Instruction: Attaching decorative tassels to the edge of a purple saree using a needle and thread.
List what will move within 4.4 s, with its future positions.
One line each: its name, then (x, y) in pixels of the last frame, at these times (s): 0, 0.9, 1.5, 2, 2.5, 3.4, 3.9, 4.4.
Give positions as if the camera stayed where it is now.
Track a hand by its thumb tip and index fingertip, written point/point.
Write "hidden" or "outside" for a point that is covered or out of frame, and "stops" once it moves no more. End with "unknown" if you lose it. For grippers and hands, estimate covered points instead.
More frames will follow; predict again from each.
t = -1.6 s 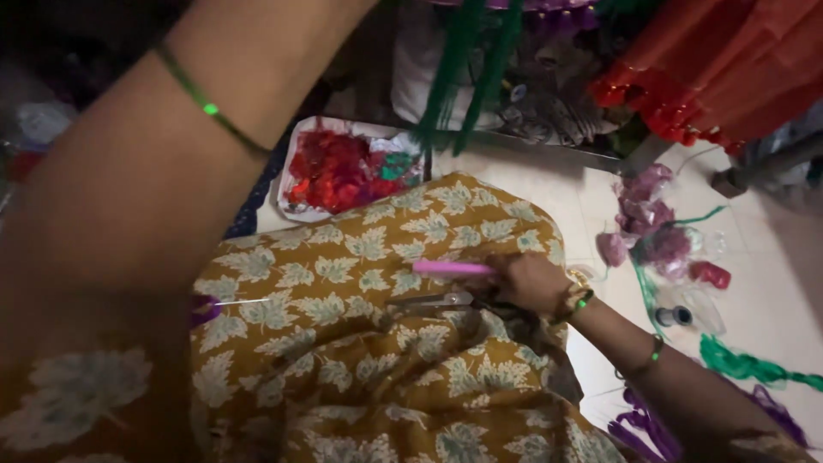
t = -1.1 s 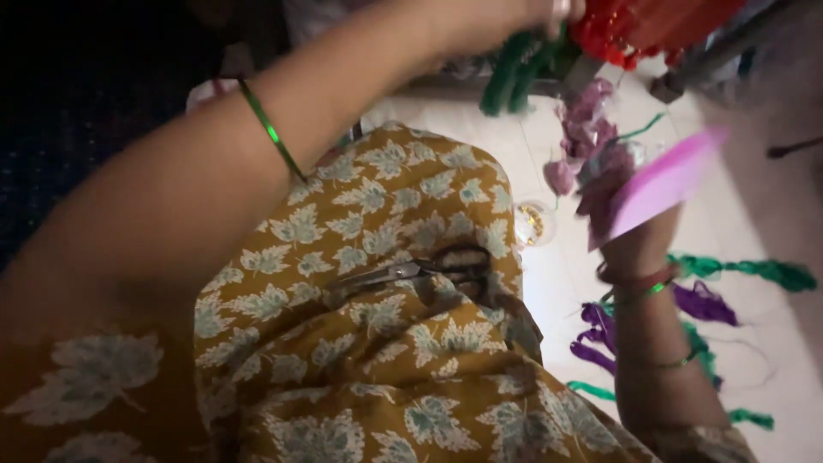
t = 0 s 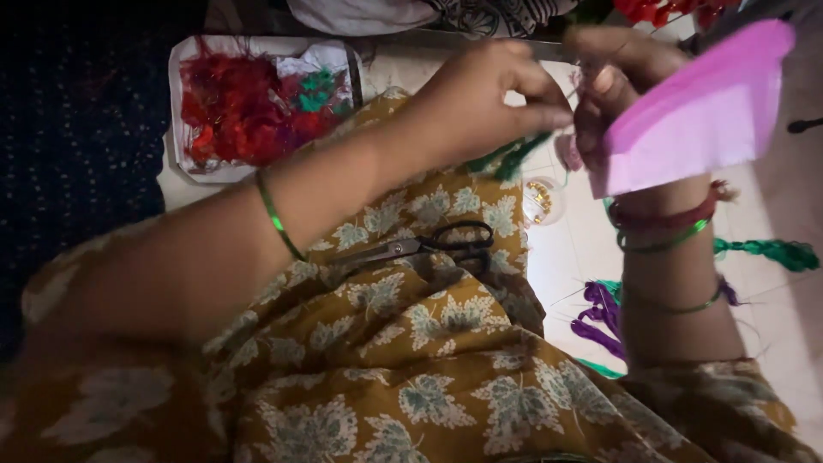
pink plastic comb: (694, 113) (523, 141) (567, 143) (582, 140) (496, 162) (511, 174) (516, 164) (290, 298)
green silk thread bundle: (512, 152) (461, 183) (444, 191) (450, 191) (440, 192) (425, 197) (324, 183) (345, 195)
left hand: (558, 132)/(559, 118) (389, 206)/(400, 214) (356, 216)/(366, 225) (364, 226)/(373, 235) (349, 223)/(359, 232) (339, 227)/(349, 236) (236, 182)/(247, 176) (373, 199)/(359, 184)
right hand: (598, 68)/(584, 52) (526, 186)/(533, 168) (549, 191)/(557, 178) (561, 181)/(565, 173) (548, 197)/(549, 179) (555, 214)/(552, 201) (544, 216)/(544, 187) (367, 179)/(357, 172)

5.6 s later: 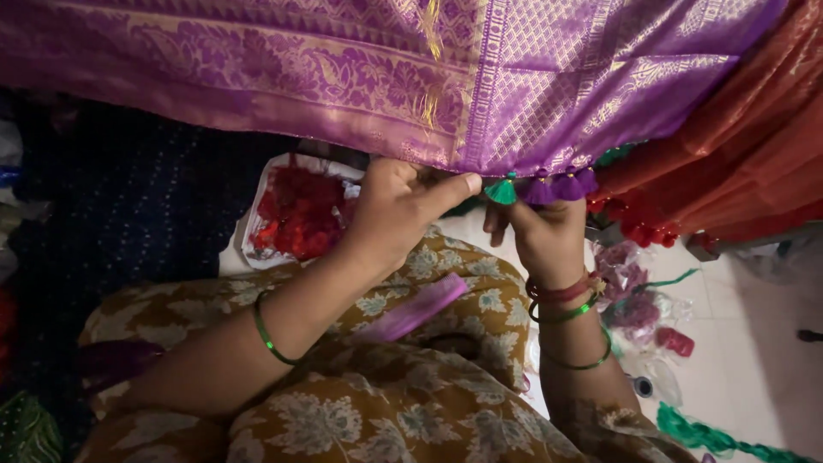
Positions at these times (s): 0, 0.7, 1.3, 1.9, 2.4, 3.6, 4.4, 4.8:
green silk thread bundle: (463, 206) (463, 203) (464, 200) (498, 207) (502, 195) (486, 177) (546, 241) (465, 191)
sewing needle: hidden hidden hidden (530, 155) hidden (616, 80) hidden hidden
purple saree with gold pattern: (399, 77) (400, 72) (406, 44) (418, 56) (427, 60) (406, 67) (415, 66) (397, 49)
left hand: (470, 183)/(473, 179) (472, 167)/(484, 175) (474, 167)/(484, 166) (503, 154)/(521, 158) (506, 160)/(522, 163) (490, 142)/(510, 147) (481, 180)/(491, 162) (470, 163)/(487, 168)
right hand: (504, 193)/(494, 192) (519, 173)/(493, 183) (505, 170)/(519, 165) (564, 133)/(566, 140) (563, 153)/(571, 150) (649, 62)/(663, 63) (678, 429)/(668, 414) (494, 228)/(478, 210)

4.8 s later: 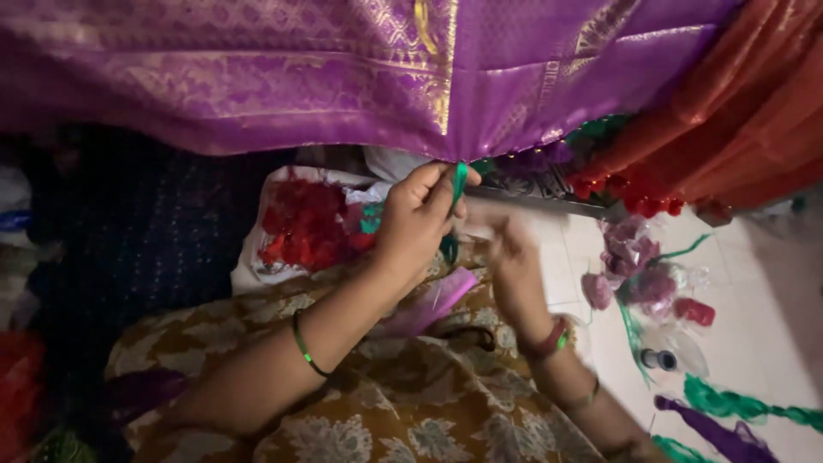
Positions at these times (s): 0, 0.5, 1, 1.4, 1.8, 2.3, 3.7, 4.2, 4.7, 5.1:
pink plastic comb: (427, 304) (427, 304) (431, 299) (561, 182) (548, 194) (551, 180) (607, 216) (467, 309) (352, 323) (352, 323)
green silk thread bundle: (455, 206) (465, 205) (451, 184) (464, 209) (467, 210) (453, 219) (464, 207) (466, 221) (445, 231) (457, 210)
purple saree with gold pattern: (379, 72) (436, 125) (409, 110) (385, 96) (394, 83) (389, 90) (397, 81) (401, 76) (364, 34) (356, 35)
left hand: (458, 178)/(475, 181) (483, 158)/(471, 166) (477, 139)/(483, 144) (493, 155)/(486, 164) (484, 154)/(484, 166) (474, 151)/(476, 167) (490, 168)/(463, 196) (479, 171)/(486, 186) (462, 185)/(457, 176) (475, 166)/(480, 179)
right hand: (487, 240)/(471, 222) (491, 179)/(489, 197) (430, 326)/(413, 313) (569, 174)/(549, 152) (536, 197)/(525, 182) (538, 178)/(525, 164) (583, 200)/(609, 200) (498, 285)/(488, 270) (471, 153)/(462, 164) (482, 201)/(477, 214)

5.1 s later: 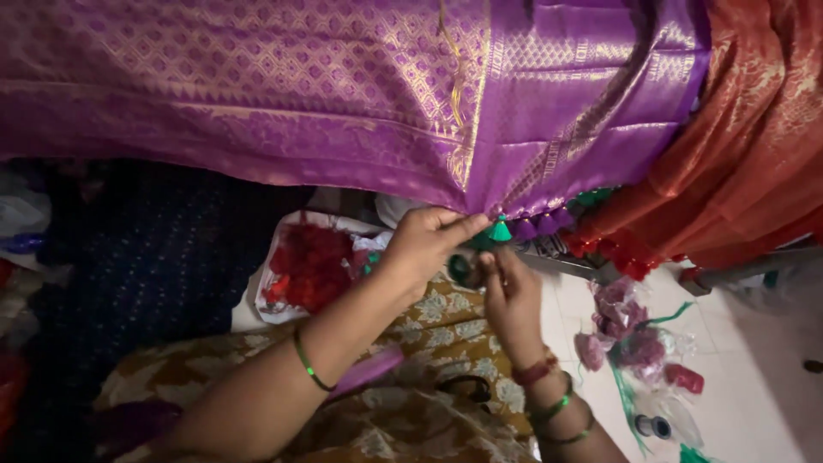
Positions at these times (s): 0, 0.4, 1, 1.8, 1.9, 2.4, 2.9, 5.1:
green silk thread bundle: (463, 261) (469, 261) (455, 275) (455, 273) (466, 269) (480, 236) (461, 268) (468, 269)
gold thread strand: hidden (469, 167) (455, 167) (492, 169) (489, 182) (461, 209) (446, 227) (468, 250)
purple saree with gold pattern: (379, 96) (398, 111) (389, 112) (392, 119) (395, 121) (397, 129) (406, 140) (404, 145)
left hand: (482, 221)/(486, 233) (483, 219)/(484, 219) (466, 219)/(472, 219) (480, 223)/(482, 223) (482, 221)/(488, 224) (474, 212)/(483, 218) (482, 219)/(491, 224) (478, 207)/(490, 214)
right hand: (487, 253)/(482, 266) (492, 193)/(497, 186) (448, 186)/(450, 172) (505, 219)/(502, 218) (506, 238)/(504, 232) (559, 292)/(551, 293) (517, 279)/(510, 247) unknown

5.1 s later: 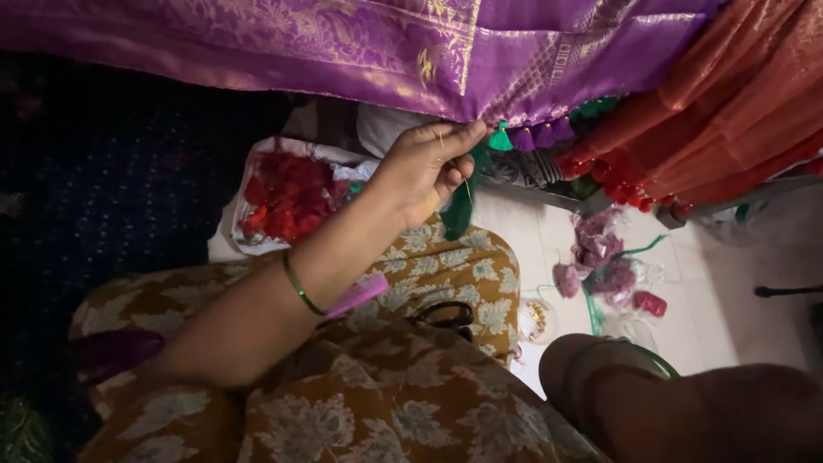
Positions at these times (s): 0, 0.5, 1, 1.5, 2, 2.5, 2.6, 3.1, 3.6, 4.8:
green silk thread bundle: (460, 199) (478, 164) (467, 195) (450, 212) (445, 194) (437, 203) (431, 203) (431, 194) (431, 185) (429, 207)
purple saree with gold pattern: (386, 51) (380, 50) (383, 48) (382, 56) (394, 55) (375, 34) (378, 32) (360, 20) (363, 29) (367, 36)
left hand: (473, 128)/(485, 136) (475, 133)/(487, 141) (480, 132)/(493, 142) (476, 135)/(489, 145) (487, 153)/(487, 157) (475, 152)/(479, 148) (467, 156)/(466, 147) (445, 141)/(449, 127) (454, 156)/(456, 153) (455, 153)/(455, 146)

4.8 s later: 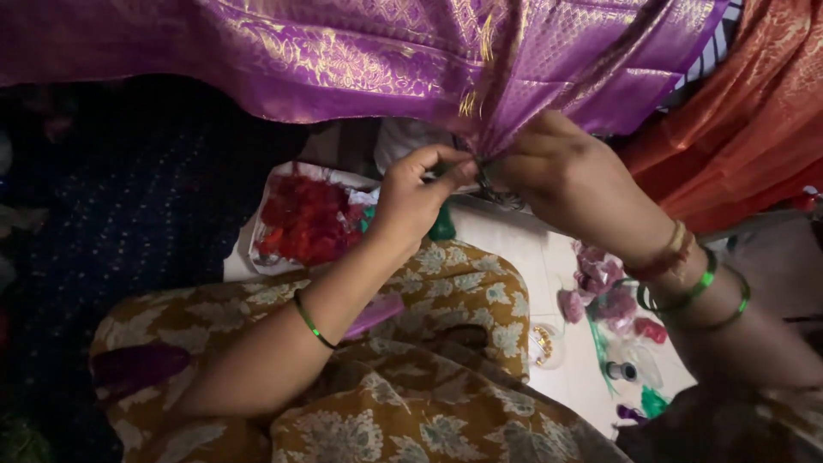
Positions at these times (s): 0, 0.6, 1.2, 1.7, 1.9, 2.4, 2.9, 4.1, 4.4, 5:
green silk thread bundle: (444, 219) (457, 165) (457, 193) (477, 187) (459, 192) (458, 202) hidden (480, 208) (460, 193) (491, 201)
gold thread strand: hidden hidden (457, 185) (476, 151) (487, 161) (494, 166) hidden hidden hidden (497, 158)
purple saree with gold pattern: (392, 59) (402, 62) (408, 67) (408, 63) (407, 61) (403, 62) (399, 58) (412, 66) (409, 72) (423, 67)
left hand: (470, 168)/(470, 161) (480, 167)/(476, 163) (454, 137)/(452, 144) (463, 150)/(457, 145) (463, 147)/(457, 143) (469, 153)/(467, 153) (475, 170)/(474, 164) (480, 175)/(478, 169) (475, 195)/(472, 187) (476, 157)/(480, 145)
right hand: (505, 176)/(501, 172) (506, 141)/(512, 139) (501, 157)/(497, 158) (498, 159)/(496, 161) (499, 184)/(500, 173) (518, 187)/(510, 180) (508, 145)/(500, 131) (504, 177)/(510, 163) (518, 134)/(525, 130) (509, 174)/(513, 168)

